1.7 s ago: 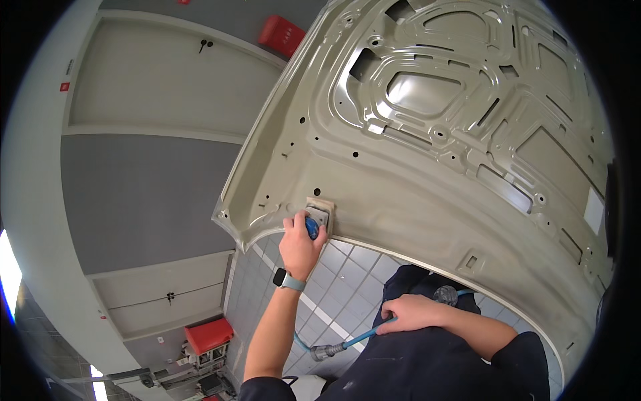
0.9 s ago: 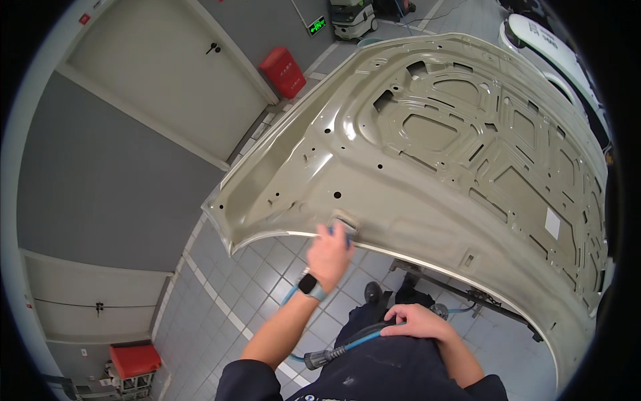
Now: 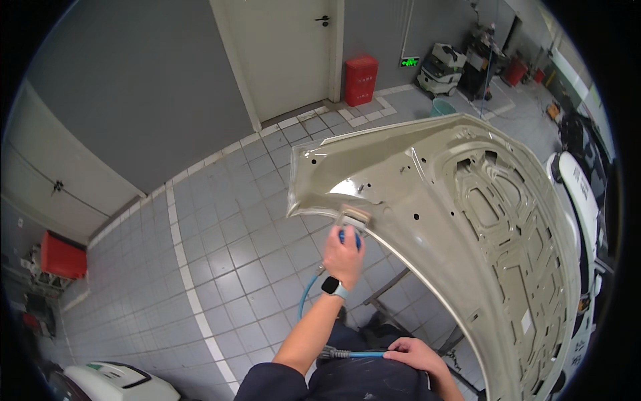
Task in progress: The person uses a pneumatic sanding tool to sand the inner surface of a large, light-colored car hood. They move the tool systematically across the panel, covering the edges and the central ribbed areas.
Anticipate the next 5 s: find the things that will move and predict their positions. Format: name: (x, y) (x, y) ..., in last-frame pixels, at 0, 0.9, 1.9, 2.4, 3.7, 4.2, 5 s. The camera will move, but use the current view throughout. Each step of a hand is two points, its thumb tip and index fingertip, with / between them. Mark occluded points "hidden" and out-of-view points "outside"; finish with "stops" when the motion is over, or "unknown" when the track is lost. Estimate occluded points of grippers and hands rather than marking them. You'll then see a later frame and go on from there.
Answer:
blue and grey pneumatic sander: (353, 225) (341, 216) (328, 218) (380, 245) (468, 357) (447, 315) outside
blue air hose: (367, 354) (380, 350) (381, 347) (378, 354) outside outside outside
left hand: (359, 239)/(350, 227) (352, 234)/(342, 220) (335, 232)/(329, 219) (384, 264)/(384, 247) (458, 373)/(473, 361) (444, 323)/(447, 310) outside
right hand: (385, 355)/(389, 353) (397, 345)/(401, 344) (400, 346)/(402, 345) (396, 351)/(398, 351) outside outside outside

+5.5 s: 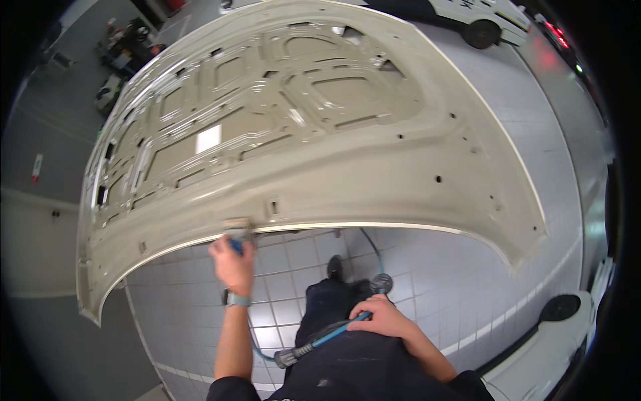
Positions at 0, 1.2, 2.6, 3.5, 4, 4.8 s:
blue and grey pneumatic sander: (237, 236) (445, 232) (496, 270) (485, 252) (487, 261) (477, 249)
blue air hose: (332, 335) (440, 340) (447, 335) (449, 338) (453, 341) (454, 343)
left hand: (244, 243)/(226, 236) (447, 245)/(442, 232) (493, 283)/(496, 267) (483, 268)/(484, 253) (485, 276)/(487, 259) (478, 268)/(481, 250)
right hand: (349, 330)/(354, 320) (454, 332)/(452, 326) (461, 326)/(459, 322) (463, 329)/(462, 323) (467, 332)/(465, 326) (466, 334)/(463, 329)

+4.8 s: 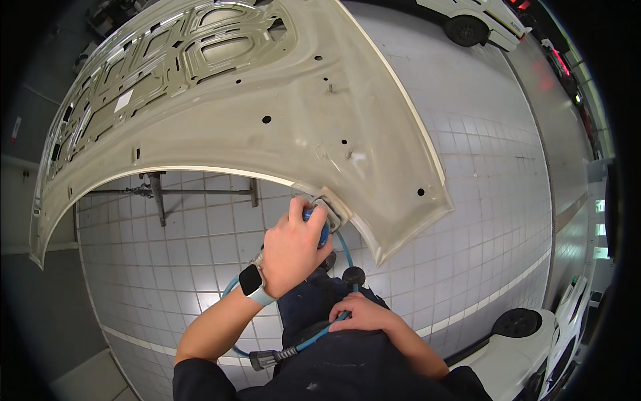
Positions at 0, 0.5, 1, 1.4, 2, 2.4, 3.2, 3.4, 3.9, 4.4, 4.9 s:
blue and grey pneumatic sander: (324, 215) (319, 211) (352, 251) (340, 228) (355, 257) (367, 264) (424, 213) (397, 236) (354, 253) (226, 158) (152, 175)
blue air hose: (314, 338) (314, 340) (315, 342) (310, 342) (312, 342) (305, 349) (268, 341) (272, 344) (298, 319) (287, 299) (264, 310)
left hand: (330, 242)/(328, 216) (320, 235)/(316, 211) (349, 271)/(352, 246) (338, 251)/(339, 226) (351, 277)/(351, 254) (351, 294)/(365, 270) (413, 246)/(431, 236) (392, 263)/(408, 254) (346, 273)/(345, 235) (237, 171)/(214, 157) (162, 174)/(144, 177)
right hand: (332, 332)/(334, 323) (331, 334)/(333, 326) (330, 335)/(335, 327) (330, 338)/(333, 330) (328, 337)/(333, 329) (323, 337)/(325, 329) (300, 343)/(302, 328) (304, 342)/(304, 330) (311, 303)/(319, 306) (294, 283)/(307, 292) (271, 290)/(285, 297)

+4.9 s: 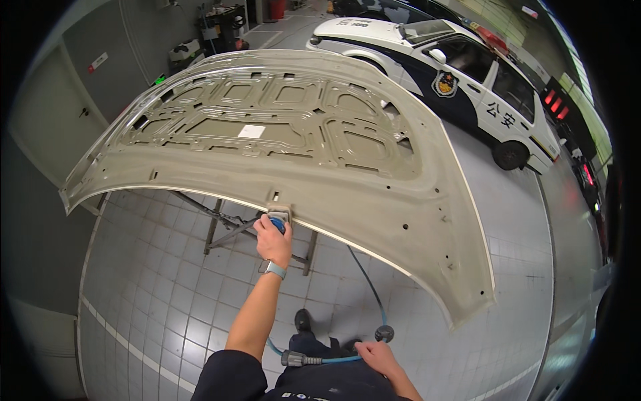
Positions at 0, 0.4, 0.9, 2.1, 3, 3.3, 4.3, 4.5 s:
blue and grey pneumatic sander: (278, 220) (399, 309) (464, 352) (526, 190) (432, 64) (410, 63) (290, 75) (290, 83)
blue air hose: (340, 360) (363, 371) (420, 382) (504, 223) (427, 135) (417, 129) (337, 60) (327, 50)
left hand: (289, 224)/(269, 217) (392, 320)/(394, 303) (461, 358)/(466, 343) (528, 189)/(521, 181) (434, 62)/(428, 64) (411, 60)/(406, 63) (288, 71)/(286, 76) (290, 82)/(282, 84)
right hand: (356, 345)/(360, 353) (379, 361)/(377, 368) (435, 379)/(426, 382) (524, 255)/(521, 260) (472, 148)/(473, 154) (438, 104)/(440, 110) (336, 52)/(339, 57) (324, 43)/(324, 47)

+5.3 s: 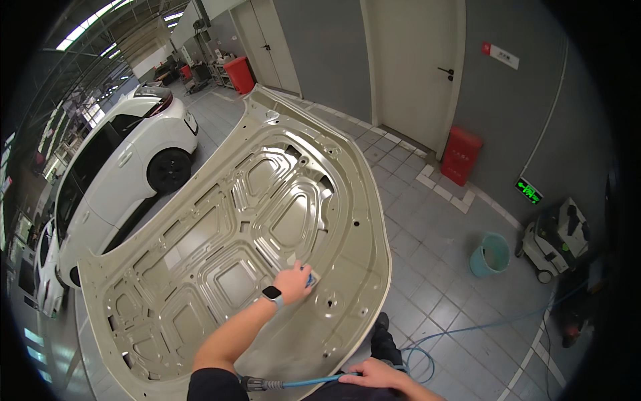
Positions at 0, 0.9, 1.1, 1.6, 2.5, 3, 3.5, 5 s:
blue and grey pneumatic sander: (309, 279) (335, 216) (330, 241) (275, 318) (277, 308) (338, 223) (324, 259) (299, 307)
blue air hose: (312, 381) (349, 338) (333, 359) outside (291, 387) (349, 315) (351, 340) (323, 379)
left hand: (309, 287)/(305, 271) (335, 220)/(328, 208) (329, 247)/(325, 233) (272, 328)/(272, 310) (274, 305)/(275, 298) (337, 216)/(333, 215) (324, 258)/(317, 249) (299, 303)/(295, 296)
right hand: (341, 380)/(355, 381) (377, 335)/(384, 340) (360, 354)/(370, 355) outside/(320, 398) (320, 381)/(338, 378) (381, 311)/(391, 318) (382, 327)/(387, 330) (354, 366)/(359, 362)

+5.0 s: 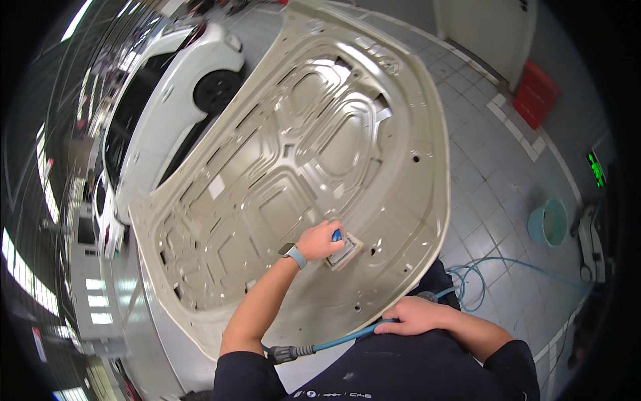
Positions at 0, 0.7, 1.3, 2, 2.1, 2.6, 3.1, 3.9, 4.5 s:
blue and grey pneumatic sander: (342, 247) (312, 280) (301, 294) (325, 292) (333, 291) (321, 260) (284, 284) (370, 262) (385, 219)
blue air hose: (346, 338) (321, 354) (308, 354) (315, 347) (315, 347) (319, 351) (316, 356) (345, 342) (368, 324)
left hand: (341, 243)/(339, 234) (312, 289)/(308, 275) (302, 304)/(301, 290) (317, 307)/(325, 295) (325, 304)/(331, 292) (324, 268)/(318, 256) (290, 289)/(282, 278) (371, 274)/(365, 259) (387, 223)/(378, 208)
right hand: (378, 333)/(387, 325) (346, 350)/(365, 340) (334, 351)/(354, 343) (344, 350)/(360, 343) (345, 350)/(359, 342) (346, 352)/(364, 346) (340, 354)/(358, 345) (370, 337)/(387, 330) (397, 321)/(406, 316)

